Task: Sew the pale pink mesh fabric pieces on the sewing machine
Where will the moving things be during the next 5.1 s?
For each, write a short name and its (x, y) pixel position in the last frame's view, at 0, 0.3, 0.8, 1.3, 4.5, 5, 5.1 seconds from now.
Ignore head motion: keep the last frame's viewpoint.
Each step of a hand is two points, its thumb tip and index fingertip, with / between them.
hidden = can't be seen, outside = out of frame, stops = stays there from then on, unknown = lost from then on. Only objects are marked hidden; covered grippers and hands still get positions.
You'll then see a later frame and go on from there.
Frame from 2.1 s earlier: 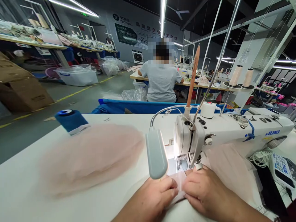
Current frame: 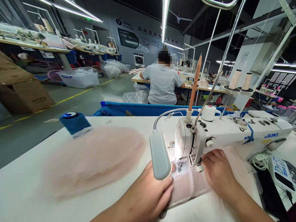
pale pink mesh fabric piece: (187, 184) (184, 186) (182, 188) (181, 188) hidden (174, 199) (179, 200)
left hand: (167, 181)/(165, 192) (173, 193)/(176, 200) (173, 190)/(180, 196) unknown
right hand: (204, 167)/(196, 171) (194, 187)/(193, 195) (196, 184)/(192, 190) (191, 191)/(187, 197) unknown

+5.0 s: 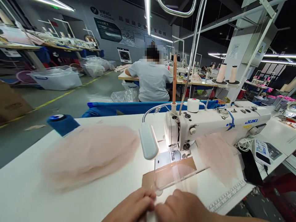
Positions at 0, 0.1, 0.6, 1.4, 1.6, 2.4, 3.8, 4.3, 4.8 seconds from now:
pale pink mesh fabric piece: (169, 184) (174, 184) (177, 194) (173, 185) (174, 187) (173, 189) (177, 180) (177, 178) (173, 179)
right hand: outside/(158, 216) outside (195, 192)/(199, 194) (171, 177)/(174, 175) (173, 177)/(175, 178) (175, 177)/(177, 180) (181, 169)/(174, 173) (180, 163)/(173, 165) (177, 195)/(178, 185)

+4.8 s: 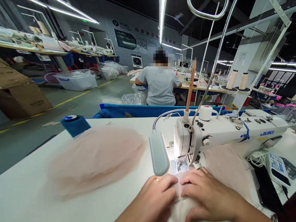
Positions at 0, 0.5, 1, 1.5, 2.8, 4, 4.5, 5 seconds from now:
pale pink mesh fabric piece: (179, 192) (182, 175) (181, 174) (182, 188) (180, 180) (180, 177) (179, 172) (179, 187)
left hand: (168, 203)/(172, 207) (174, 182)/(175, 183) (184, 175)/(174, 189) (171, 196)/(175, 209) (173, 181)/(177, 189) (172, 178)/(178, 184) (171, 174)/(175, 168) (173, 206)/(175, 207)
right hand: (184, 212)/(185, 200) (191, 169)/(185, 171) (190, 168)/(188, 176) (180, 219)/(189, 204) (188, 181)/(184, 187) (187, 181)/(185, 182) (187, 179)/(181, 170) (189, 191)/(182, 194)

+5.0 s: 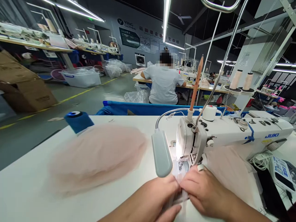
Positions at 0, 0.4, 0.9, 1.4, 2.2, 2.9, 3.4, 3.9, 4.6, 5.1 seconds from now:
pale pink mesh fabric piece: (180, 188) (184, 187) (184, 186) (183, 184) (184, 186) (181, 185) (181, 176) (167, 186) (170, 191) (178, 187)
left hand: (174, 207)/(176, 208) (173, 190)/(177, 201) (175, 188)/(179, 195) (172, 178)/(178, 184) (176, 187)/(178, 200) unknown
right hand: (190, 192)/(183, 195) (195, 186)/(194, 194) (197, 185)/(193, 191) (195, 181)/(187, 179) (187, 190)/(189, 198) (187, 186)/(183, 188) (189, 177)/(182, 171) (175, 206)/(164, 201) outside/(177, 217) (184, 185)/(184, 191)

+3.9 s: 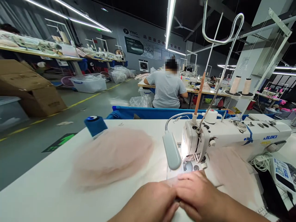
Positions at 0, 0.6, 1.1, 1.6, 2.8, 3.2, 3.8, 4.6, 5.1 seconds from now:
pale pink mesh fabric piece: (173, 184) (177, 188) (184, 185) (184, 185) (183, 186) (184, 185) stops
left hand: (172, 195)/(171, 203) (167, 172)/(166, 182) (172, 182)/(183, 176) (172, 183)/(182, 181) (170, 182)/(178, 181) unknown
right hand: (181, 202)/(172, 196) outside/(183, 211) (189, 182)/(189, 188) (187, 184)/(188, 189) (189, 183)/(189, 190) (189, 185)/(190, 189) (190, 182)/(190, 185) (191, 182)/(190, 189) (191, 183)/(190, 190)

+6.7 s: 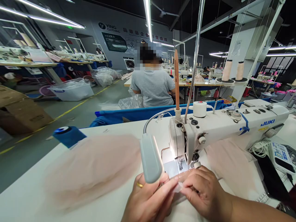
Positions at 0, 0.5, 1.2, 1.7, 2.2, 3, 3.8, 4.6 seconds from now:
left hand: (163, 189)/(175, 179) (163, 188)/(175, 179) (164, 187)/(174, 186) unknown
right hand: (184, 186)/(186, 194) (185, 185)/(187, 194) (184, 187)/(188, 196) (185, 188)/(187, 196) (185, 185)/(184, 191) (186, 185)/(183, 187) (185, 186)/(186, 192) (185, 189)/(187, 195)

